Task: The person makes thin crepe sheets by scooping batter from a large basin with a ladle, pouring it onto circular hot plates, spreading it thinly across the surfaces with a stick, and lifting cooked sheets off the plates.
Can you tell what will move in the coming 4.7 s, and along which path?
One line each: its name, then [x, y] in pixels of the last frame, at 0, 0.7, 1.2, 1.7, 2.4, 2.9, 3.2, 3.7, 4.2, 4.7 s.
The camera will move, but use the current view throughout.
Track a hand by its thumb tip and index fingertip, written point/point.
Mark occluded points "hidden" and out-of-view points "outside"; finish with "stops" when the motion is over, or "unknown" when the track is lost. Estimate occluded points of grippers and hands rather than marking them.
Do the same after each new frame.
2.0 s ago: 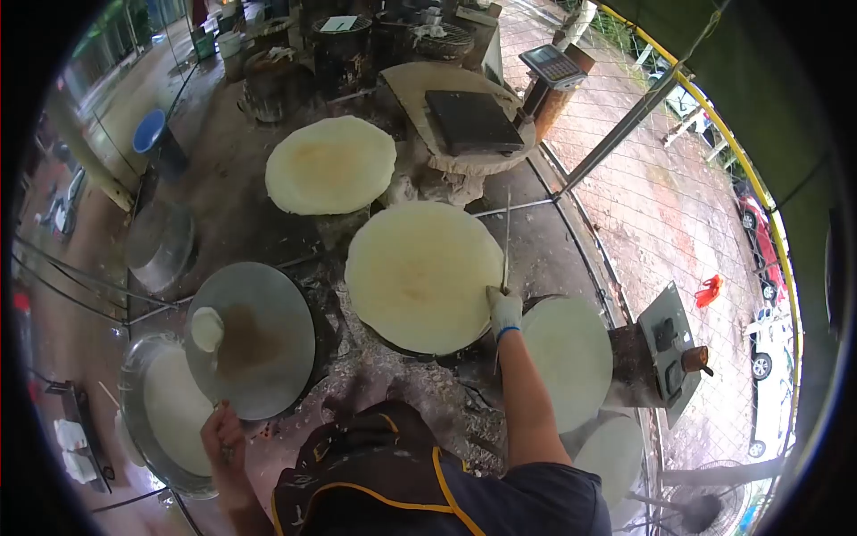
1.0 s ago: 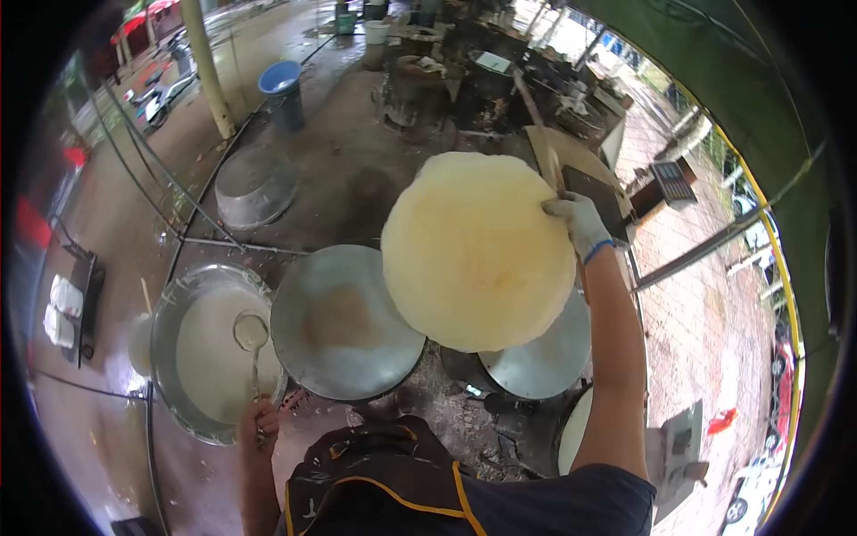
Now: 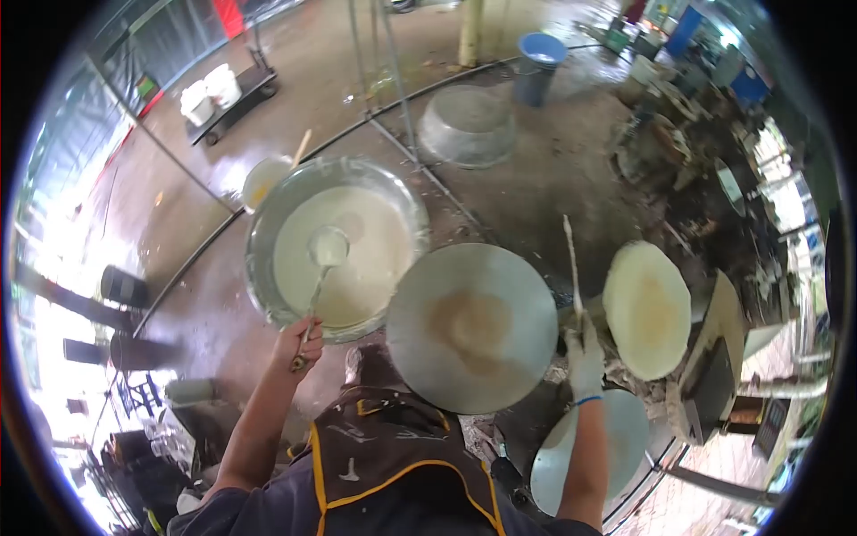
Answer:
long-handled metal ladle: [319, 284] [296, 265] [243, 139] [442, 446] [610, 506] [632, 451] [642, 440] [634, 421] [603, 406] [595, 399]
flat wooden spreading stick: [576, 284] [326, 279] [293, 174] [475, 421] [571, 532] [583, 513] [595, 507] [618, 470] [607, 485] [621, 472]
left hand: [308, 317]/[317, 321] [294, 289]/[292, 295] [230, 205]/[228, 201] [408, 450]/[387, 448] [570, 513]/[573, 509] [600, 443]/[610, 437] [609, 431]/[622, 424] [597, 397]/[621, 404] [553, 391]/[579, 393] [540, 439]/[542, 425]
right hand: [572, 333]/[587, 314] [330, 292]/[331, 296] [286, 202]/[286, 193] [459, 473]/[477, 456] [546, 535]/[554, 533] [560, 513]/[563, 512] [579, 509]/[583, 506] [600, 483]/[600, 478] [594, 502]/[592, 496] [613, 489]/[610, 482]

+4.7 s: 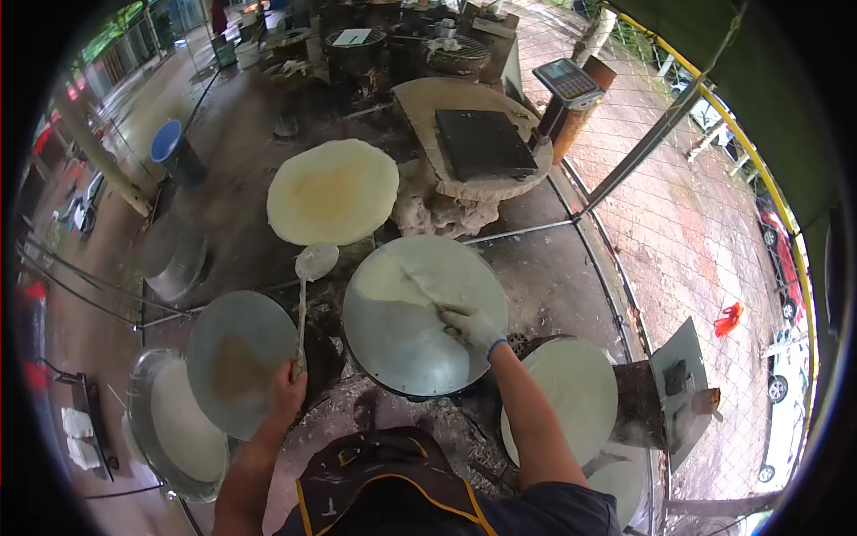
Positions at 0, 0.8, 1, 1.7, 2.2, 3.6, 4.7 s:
long-handled metal ladle: [304, 306] [353, 395] [368, 396] [376, 402] [203, 390] [306, 451] [305, 419]
flat wooden spreading stick: [433, 297] [480, 312] [428, 350] [441, 369] [361, 390] [465, 389] [470, 357]
left hand: [306, 377]/[302, 366] [342, 460]/[335, 443] [355, 462]/[351, 445] [346, 452]/[343, 435] [217, 453]/[220, 442] [321, 509]/[322, 492] [297, 464]/[303, 454]
right hand: [447, 316]/[444, 312] [484, 328]/[479, 330] [462, 354]/[454, 356] [472, 398]/[465, 391] [345, 416]/[353, 409] [473, 426]/[475, 418] [470, 390]/[474, 377]

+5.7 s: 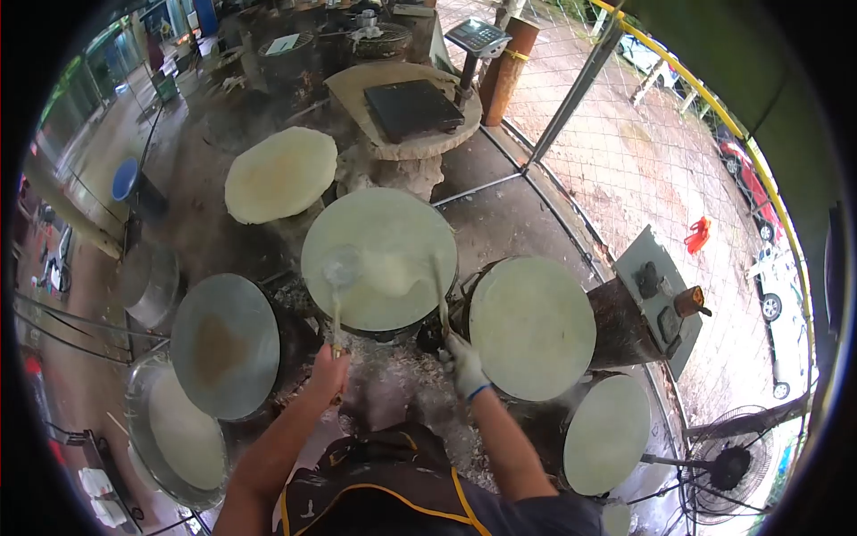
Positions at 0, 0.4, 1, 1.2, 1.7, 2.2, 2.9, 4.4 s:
long-handled metal ladle: [336, 311] [318, 311] [214, 345] [219, 333] [186, 325] [168, 340] [157, 381] [188, 472]
flat wooden spreading stick: [442, 306] [435, 301] [357, 318] [291, 333] [243, 341] [221, 333] [192, 344] [202, 373]
left hand: [346, 356]/[343, 353] [316, 364]/[320, 363] [240, 404]/[240, 395] [235, 381]/[232, 375] [187, 368]/[184, 356] [166, 385]/[159, 360] [162, 428]/[154, 407] [215, 489]/[212, 483]
right hand: [445, 338]/[439, 333] [439, 328]/[436, 319] [374, 353]/[372, 338] [306, 367]/[306, 351] [246, 368]/[255, 358] [229, 359]/[234, 348] [204, 363]/[209, 358] [220, 357]/[226, 358]

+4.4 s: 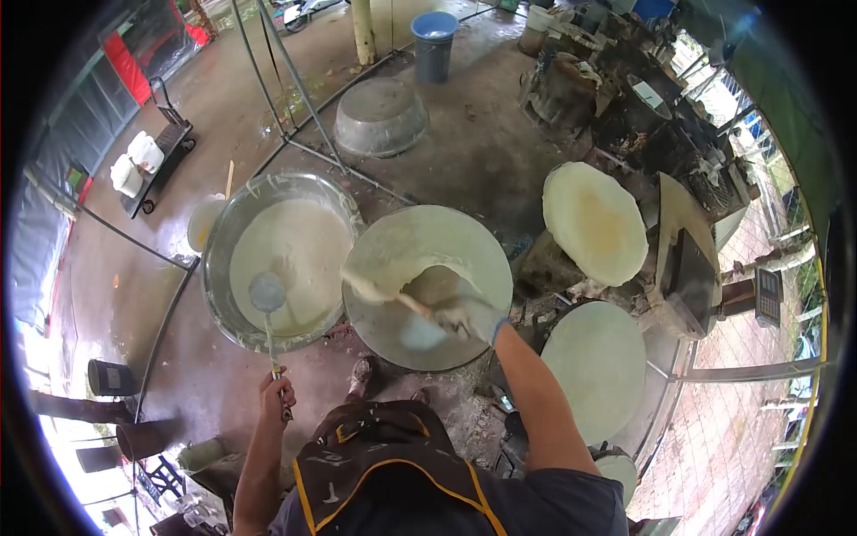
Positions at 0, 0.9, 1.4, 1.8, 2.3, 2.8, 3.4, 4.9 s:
long-handled metal ladle: [270, 335] [258, 334] [208, 329] [205, 331] [221, 347] [285, 400] [308, 393] [334, 388]
flat wooden spreading stick: [402, 299] [404, 364] [345, 344] [335, 357] [379, 377] [442, 383] [441, 408] [487, 326]
left hand: [284, 381]/[284, 367] [257, 377]/[263, 365] [199, 364]/[207, 359] [193, 364]/[203, 359] [213, 384]/[220, 376] [275, 436]/[286, 430] [296, 433]/[305, 425] [320, 433]/[326, 425]
right hand: [440, 316]/[439, 317] [420, 405]/[421, 393] [313, 371]/[321, 365] [313, 372]/[320, 369] [359, 405]/[363, 399] [433, 420]/[432, 414] [442, 437]/[446, 432] [481, 348]/[487, 338]

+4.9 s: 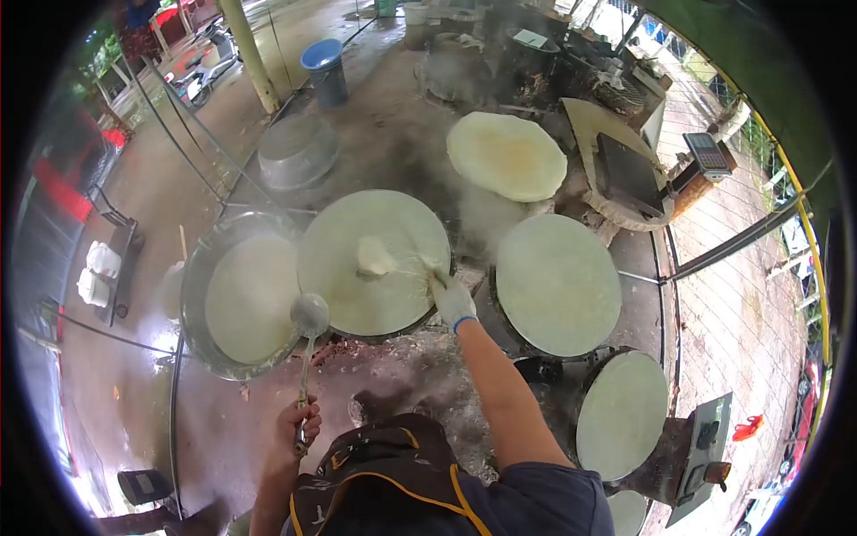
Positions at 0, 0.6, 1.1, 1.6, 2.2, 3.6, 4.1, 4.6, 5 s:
long-handled metal ladle: [307, 359] [322, 329] [309, 287] [326, 284] [334, 281] outside outside outside outside
flat wooden spreading stick: [426, 264] [427, 306] [393, 288] [366, 294] [362, 299] outside outside outside outside
left hand: [307, 407]/[311, 399] [333, 366]/[330, 363] [308, 325]/[311, 326] [332, 309]/[331, 311] [339, 301]/[339, 305] outside outside outside outside
right hand: [428, 283]/[433, 277] [432, 340]/[432, 336] [390, 322]/[396, 312] [357, 328]/[367, 319] [358, 322]/[364, 314] outside outside outside outside

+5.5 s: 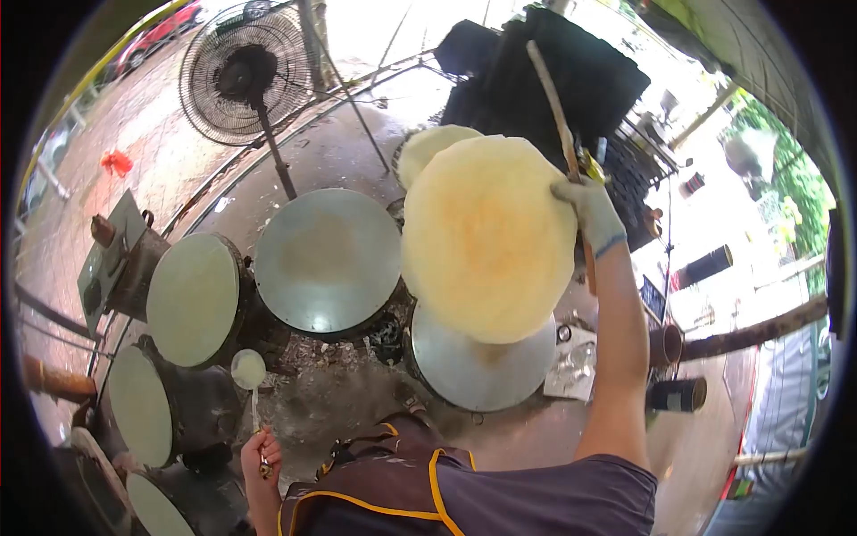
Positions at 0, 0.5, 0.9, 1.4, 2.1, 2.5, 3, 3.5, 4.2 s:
long-handled metal ladle: [254, 406] [257, 400] [239, 469] outside outside hidden outside [512, 378] [501, 307]
flat wooden spreading stick: [568, 150] [441, 179] [376, 207] outside outside hidden outside [507, 367] [544, 346]
thin round crepe sheet: [487, 239] [460, 165] [467, 177] stops
left hand: [261, 431]/[266, 428] [267, 426]/[271, 421] [264, 482]/[271, 488] outside outside unknown
right hand: [556, 186]/[556, 181] [464, 184]/[464, 183] [394, 233]/[392, 209] outside outside unknown

